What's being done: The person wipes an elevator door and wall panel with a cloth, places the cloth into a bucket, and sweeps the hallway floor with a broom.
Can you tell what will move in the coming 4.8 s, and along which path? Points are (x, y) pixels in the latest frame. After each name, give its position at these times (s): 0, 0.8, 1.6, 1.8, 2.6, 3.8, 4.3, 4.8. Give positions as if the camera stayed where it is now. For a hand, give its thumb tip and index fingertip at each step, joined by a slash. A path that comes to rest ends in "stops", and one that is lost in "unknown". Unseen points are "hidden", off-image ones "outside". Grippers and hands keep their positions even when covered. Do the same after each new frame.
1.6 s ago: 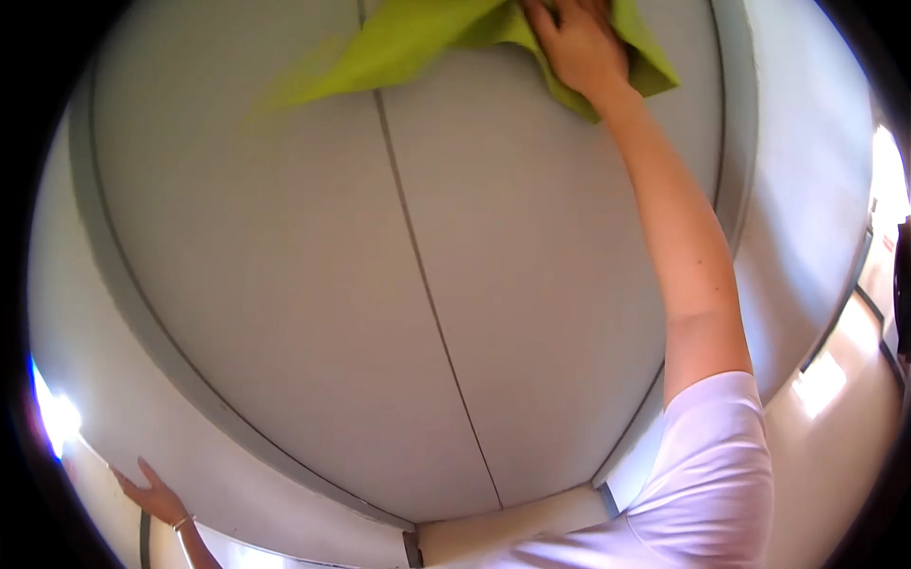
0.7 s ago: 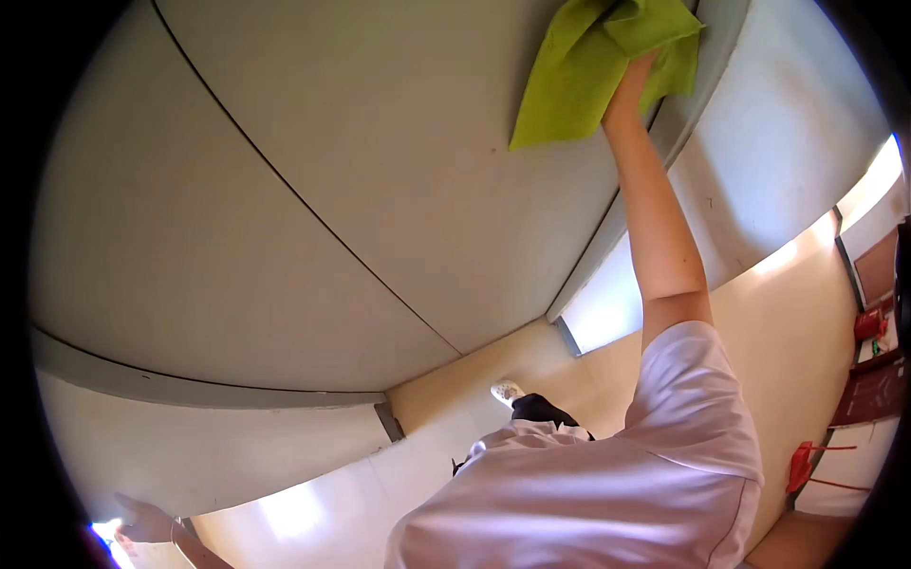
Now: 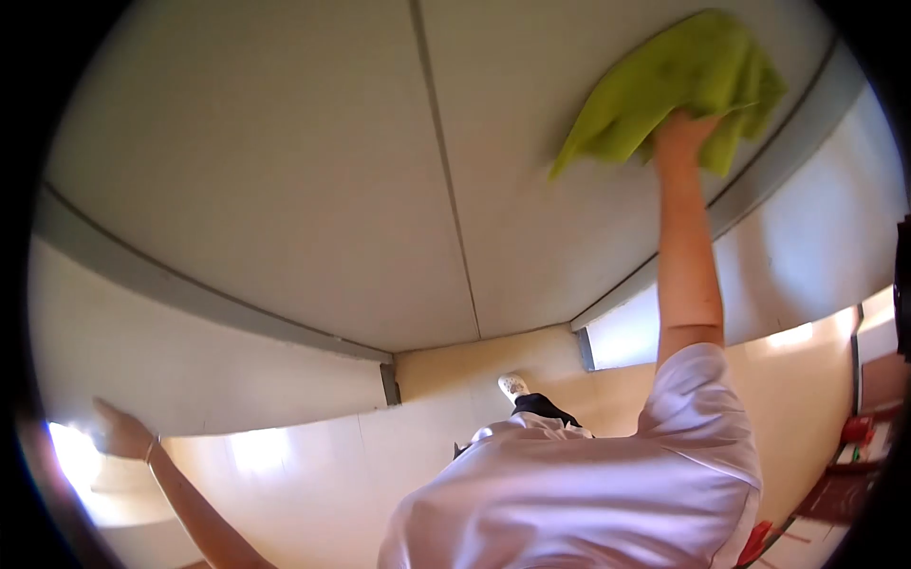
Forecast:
green cloth: (669, 83) outside (314, 289) (410, 294) (485, 232) outside outside outside
left hand: (92, 396)/(85, 410) (87, 402)/(73, 412) (90, 396)/(81, 404) (90, 392)/(83, 401) (357, 525)/(326, 526) outside outside outside

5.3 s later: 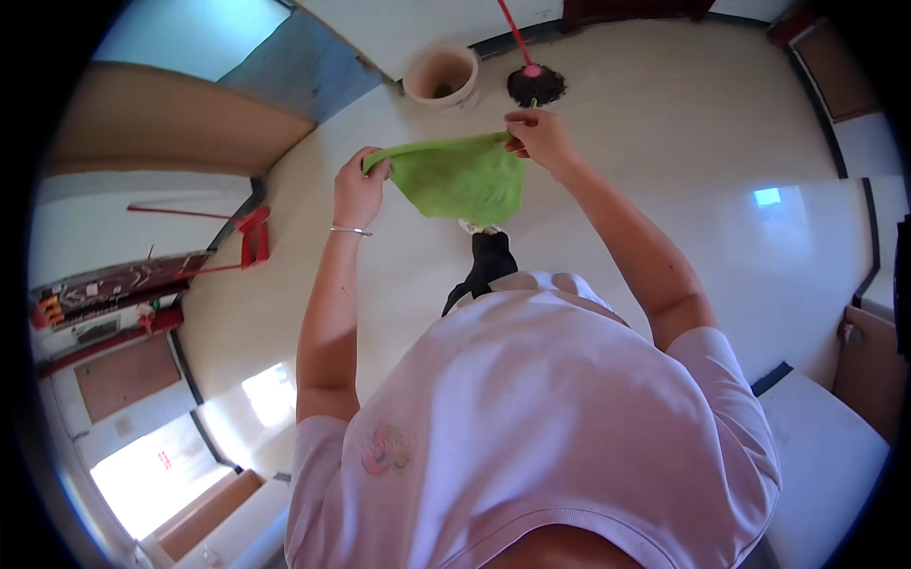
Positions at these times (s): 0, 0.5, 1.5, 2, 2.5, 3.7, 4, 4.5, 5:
green cloth: (455, 178) (457, 94) (461, 90) (460, 95) (460, 95) hidden hidden hidden hidden
left hand: (384, 160)/(384, 159) (433, 102)/(432, 97) (451, 212)/(455, 218) (429, 186)/(434, 192) (441, 241)/(446, 249) (326, 298)/(334, 299) (329, 278)/(339, 281) (241, 312)/(246, 312) (263, 309)/(269, 309)
right hand: (512, 128)/(512, 117) (442, 103)/(447, 92) (471, 103)/(472, 102) (510, 100)/(516, 103) (480, 77)/(482, 81) (308, 162)/(314, 162) (253, 186)/(258, 186) (247, 180)/(252, 178) (179, 218)/(181, 216)

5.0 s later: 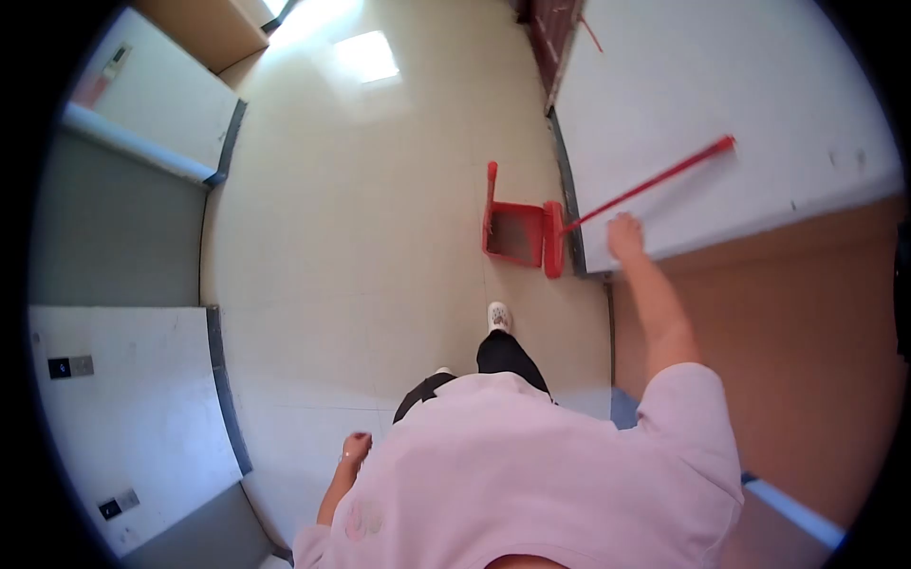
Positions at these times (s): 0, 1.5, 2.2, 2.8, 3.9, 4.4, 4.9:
red broom: (636, 191) (411, 178) (376, 106) (378, 79) (310, 1) (285, 11) (249, 14)
left hand: (370, 433)/(369, 436) (274, 255)/(278, 258) (268, 199)/(271, 204) (262, 104)/(263, 108) outside outside outside
right hand: (613, 232)/(616, 229) (422, 195)/(423, 199) (346, 84)/(348, 84) (354, 54)/(356, 53) outside (283, 8)/(281, 9) (243, 14)/(243, 14)

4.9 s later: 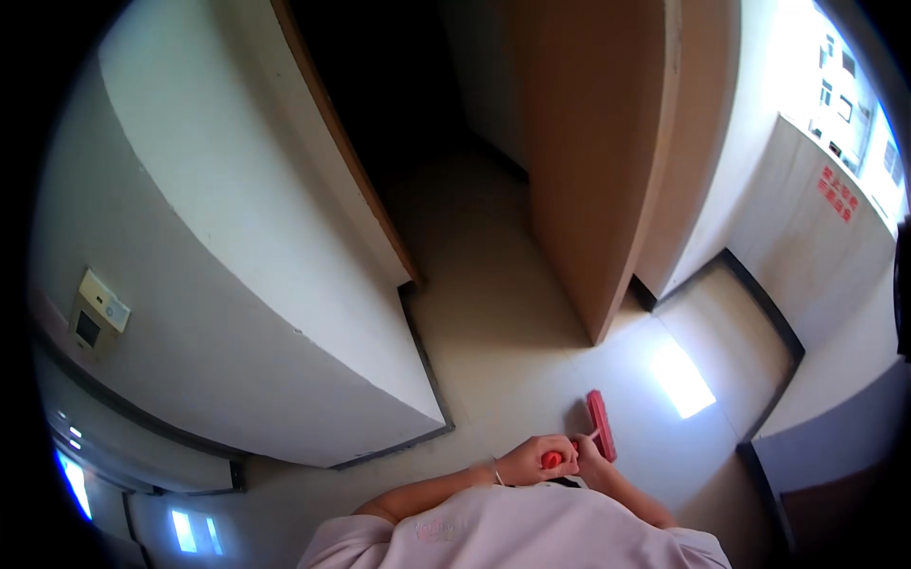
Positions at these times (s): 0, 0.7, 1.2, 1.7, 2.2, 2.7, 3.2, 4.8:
red broom: (576, 447) (511, 281) (479, 204) (476, 155) (457, 132) (441, 121) (446, 97) (391, 81)
left hand: (576, 465)/(569, 462) (516, 270)/(512, 274) (479, 186)/(477, 193) (472, 143)/(468, 147) (456, 128)/(455, 128) (438, 112)/(439, 113) (433, 88)/(431, 88) (375, 69)/(375, 69)
right hand: (569, 436)/(567, 439) (514, 286)/(516, 293) (482, 215)/(486, 220) (474, 177)/(476, 177) (452, 143)/(455, 144) (442, 126)/(443, 129) (451, 113)/(451, 113) (379, 94)/(379, 94)

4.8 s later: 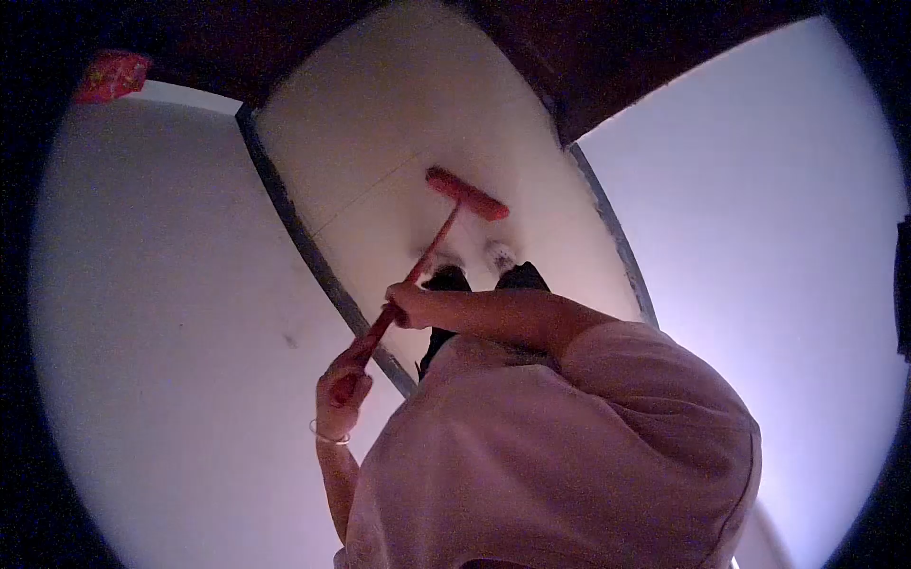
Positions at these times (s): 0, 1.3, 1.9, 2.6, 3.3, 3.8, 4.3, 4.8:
red broom: (420, 266) (345, 57) (304, 238) (365, 287) (329, 47) outside outside outside
left hand: (373, 374)/(366, 365) (314, 101)/(308, 91) (258, 344)/(258, 348) (386, 392)/(375, 398) (324, 83)/(314, 86) outside outside outside
right hand: (380, 298)/(382, 301) (356, 85)/(359, 91) (316, 297)/(321, 302) (391, 329)/(401, 337) (351, 73)/(355, 78) outside outside/(262, 2) (246, 9)/(246, 13)

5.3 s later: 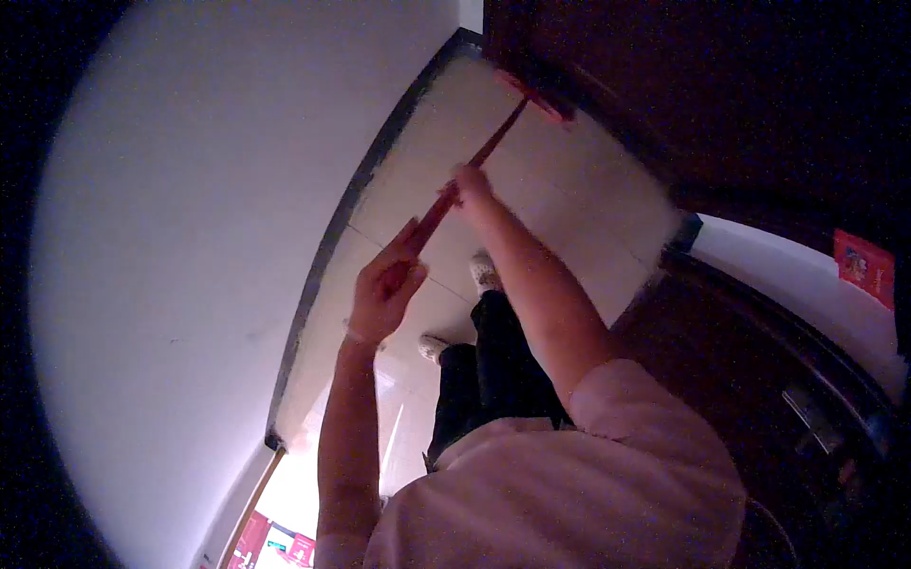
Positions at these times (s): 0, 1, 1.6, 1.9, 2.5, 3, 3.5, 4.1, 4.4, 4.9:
red broom: (474, 164) (413, 233) (447, 134) (247, 172) (250, 205) (239, 380) (273, 352) (239, 403) (270, 445) (265, 510)
left hand: (404, 288)/(401, 269) (326, 370)/(326, 356) (364, 209)/(364, 196) (155, 271)/(154, 255) (221, 302)/(219, 293) (244, 469)/(237, 465) (267, 430)/(265, 423) (242, 471)/(244, 468) (276, 494)/(276, 493) (279, 554)/(278, 555)
right hand: (442, 174)/(443, 181) (370, 268)/(371, 281) (448, 145)/(433, 159) (235, 212)/(235, 221) (272, 224)/(277, 232) (263, 378)/(266, 383) (300, 354)/(307, 359) (268, 383)/(272, 390) (290, 421)/(295, 429) (280, 491)/(283, 495)

